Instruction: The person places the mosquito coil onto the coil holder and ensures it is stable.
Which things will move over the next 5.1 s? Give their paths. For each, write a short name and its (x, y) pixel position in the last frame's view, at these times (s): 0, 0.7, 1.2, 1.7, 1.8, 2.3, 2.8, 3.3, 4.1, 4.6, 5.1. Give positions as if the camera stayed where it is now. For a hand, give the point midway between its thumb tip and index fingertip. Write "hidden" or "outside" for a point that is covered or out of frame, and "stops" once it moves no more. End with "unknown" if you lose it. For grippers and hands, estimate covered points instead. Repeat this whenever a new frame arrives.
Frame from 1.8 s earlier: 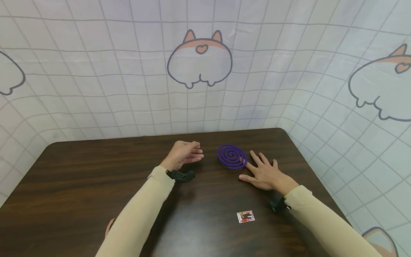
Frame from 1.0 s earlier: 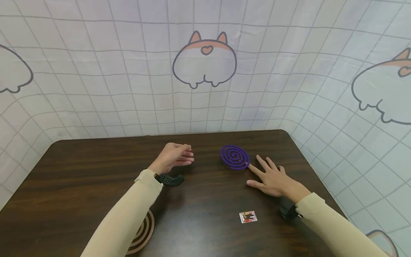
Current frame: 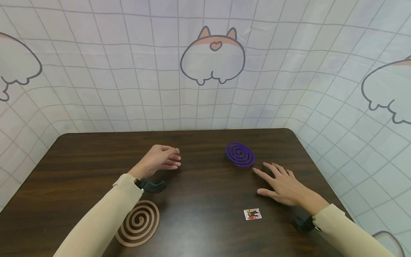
left hand: (179, 150) (166, 156) (160, 163) (149, 171) (145, 173) (133, 181) (128, 190) (126, 200) (135, 205) (139, 203) (139, 201)
right hand: (253, 177) (255, 187) (258, 196) unknown

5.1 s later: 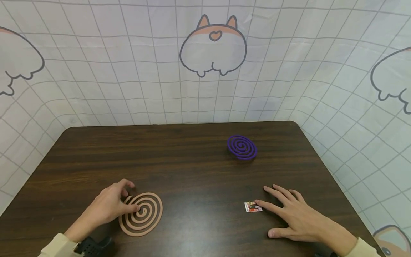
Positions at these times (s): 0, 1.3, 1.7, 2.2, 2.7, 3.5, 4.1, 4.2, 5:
tan spiral mosquito coil: (141, 214) (142, 211) (143, 209) (145, 210) (148, 208) (155, 202) (161, 198) (164, 198) (178, 194)
small printed picture card: (253, 206) (253, 205) (251, 204) (251, 202) (252, 201) (253, 198) stops
left hand: (140, 194) (144, 195) (144, 195) (147, 195) (148, 193) (155, 187) (161, 184) (163, 184) (176, 180)

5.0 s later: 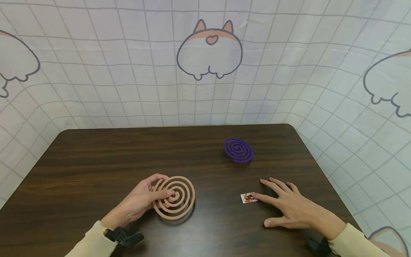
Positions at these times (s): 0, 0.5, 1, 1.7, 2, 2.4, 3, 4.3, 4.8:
tan spiral mosquito coil: (174, 197) (180, 195) (186, 194) (192, 196) (194, 195) (199, 195) (204, 194) (215, 194) (220, 194)
left hand: (173, 183) (178, 181) (185, 181) (192, 184) (195, 185) (199, 185) (204, 184) (215, 184) (219, 184)

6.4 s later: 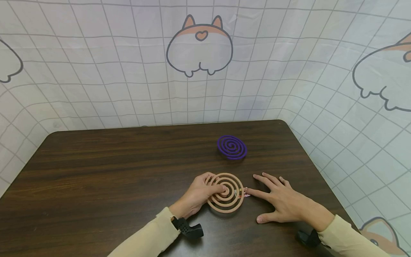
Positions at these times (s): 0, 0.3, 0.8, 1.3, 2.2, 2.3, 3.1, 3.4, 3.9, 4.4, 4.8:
tan spiral mosquito coil: (225, 193) (226, 193) (229, 192) (233, 191) (237, 191) stops
left hand: (223, 183) (224, 182) (227, 182) (231, 180) (234, 182) stops

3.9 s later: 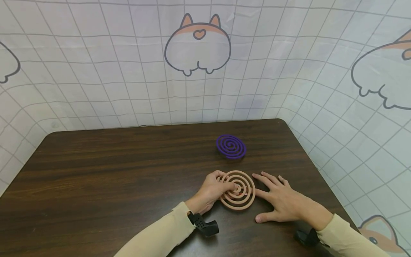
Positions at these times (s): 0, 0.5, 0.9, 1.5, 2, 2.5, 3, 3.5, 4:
left hand: (233, 180) (232, 180) (232, 181) (232, 181) (232, 180) (230, 176) (230, 178) (228, 177) (225, 171)

